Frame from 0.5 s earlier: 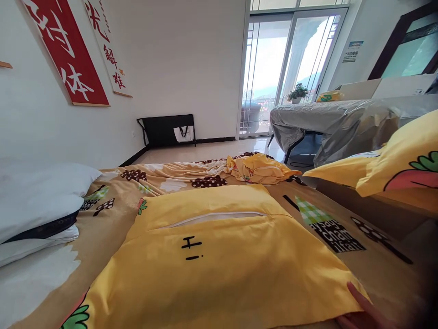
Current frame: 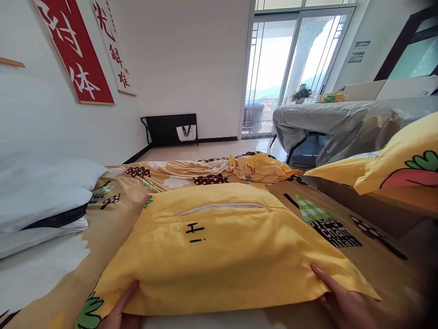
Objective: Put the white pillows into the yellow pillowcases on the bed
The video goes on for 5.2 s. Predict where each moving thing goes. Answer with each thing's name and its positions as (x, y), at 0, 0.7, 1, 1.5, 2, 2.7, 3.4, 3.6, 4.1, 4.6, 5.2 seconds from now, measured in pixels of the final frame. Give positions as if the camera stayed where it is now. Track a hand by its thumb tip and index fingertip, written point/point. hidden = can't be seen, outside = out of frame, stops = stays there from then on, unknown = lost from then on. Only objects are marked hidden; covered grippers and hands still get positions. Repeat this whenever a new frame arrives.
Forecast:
pillow in yellow "Hi" pillowcase: (222, 233) (221, 237) (219, 230) (221, 230) (220, 238) (221, 240) (222, 245) (219, 246) (222, 245) (221, 242) (226, 234)
left hand: (127, 280)/(141, 268) (193, 293)/(203, 276) (186, 271)/(194, 256) (179, 267)/(189, 269) (184, 295)/(190, 296) (234, 222)/(231, 222) (232, 229)/(232, 233) (237, 238)/(239, 239) (200, 239)/(205, 246) (151, 226)/(157, 231) (173, 232)/(179, 234)
right hand: (305, 267)/(307, 272) (259, 288)/(248, 281) (255, 270)/(243, 257) (255, 256)/(251, 265) (261, 276)/(262, 289) (259, 218)/(251, 216) (271, 225)/(270, 229) (273, 223)/(273, 226) (276, 224)/(274, 226) (280, 220)/(274, 223) (279, 209)/(275, 215)

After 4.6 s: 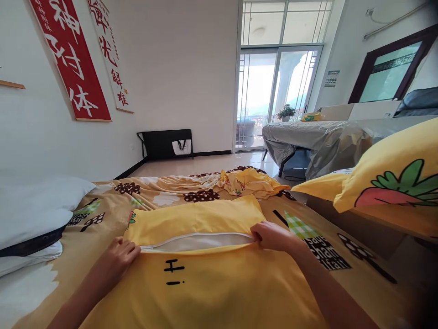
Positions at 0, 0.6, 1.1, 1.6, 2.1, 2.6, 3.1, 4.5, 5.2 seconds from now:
pillow in yellow "Hi" pillowcase: (204, 268) (210, 258) (207, 254) stops
left hand: (130, 251)/(137, 257) (152, 257)/(160, 259) (248, 244)/(248, 249) (248, 230)/(247, 236) (256, 227)/(256, 233) (255, 230)/(254, 236) (252, 233)/(252, 236) (237, 230)/(237, 234) (218, 231)/(218, 236)
right hand: (266, 241)/(260, 244) (264, 229)/(261, 235) (265, 228)/(260, 233) (266, 229)/(262, 232) (265, 229)/(265, 232) (261, 234)/(261, 233) (263, 233)/(262, 236) (248, 235)/(245, 238) (226, 235)/(224, 234)

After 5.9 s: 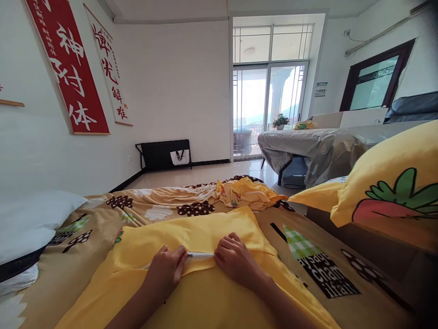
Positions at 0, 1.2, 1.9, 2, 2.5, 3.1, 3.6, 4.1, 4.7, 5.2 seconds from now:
left hand: (184, 253)/(186, 261) (141, 261)/(141, 269) (122, 266)/(119, 278) (119, 267)/(115, 280) (112, 271)/(111, 281) (96, 268)/(103, 272) (96, 263)/(101, 269) (117, 271)/(118, 274) (120, 268)/(131, 257) (164, 282)/(170, 255)
right hand: (216, 252)/(218, 259) (218, 251)/(220, 260) (217, 251)/(220, 260) (218, 251)/(220, 260) (217, 251)/(220, 259) (217, 253)/(221, 261) (218, 250)/(221, 260) (221, 254)/(219, 261) (225, 246)/(221, 242) (210, 266)/(205, 242)

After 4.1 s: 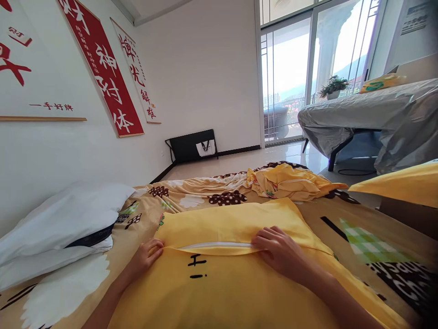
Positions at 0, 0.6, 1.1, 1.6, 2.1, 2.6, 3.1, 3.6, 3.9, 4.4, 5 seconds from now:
pillow in yellow "Hi" pillowcase: (230, 263) (230, 262) (232, 262) (232, 262) (231, 261) (229, 246) (227, 230) (227, 240) (224, 241) (228, 239) (221, 231)
left hand: (163, 249)/(164, 251) (165, 246)/(173, 239) (203, 264)/(206, 241) (164, 264)/(166, 247) (142, 262)/(142, 261) unknown
right hand: (259, 246)/(257, 253) (263, 239)/(257, 234) (247, 256)/(240, 232) (283, 234)/(286, 220) (320, 251)/(324, 251) unknown

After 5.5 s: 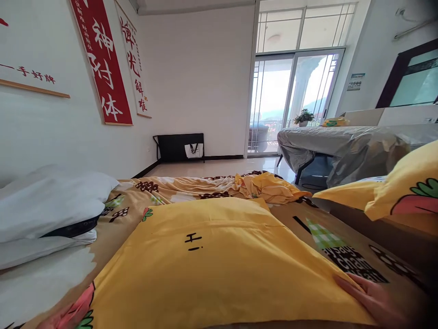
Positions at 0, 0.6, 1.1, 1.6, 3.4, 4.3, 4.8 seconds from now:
pillow in yellow "Hi" pillowcase: (216, 233) (219, 245) (219, 245) (216, 251) (221, 217) (225, 232) (233, 242)

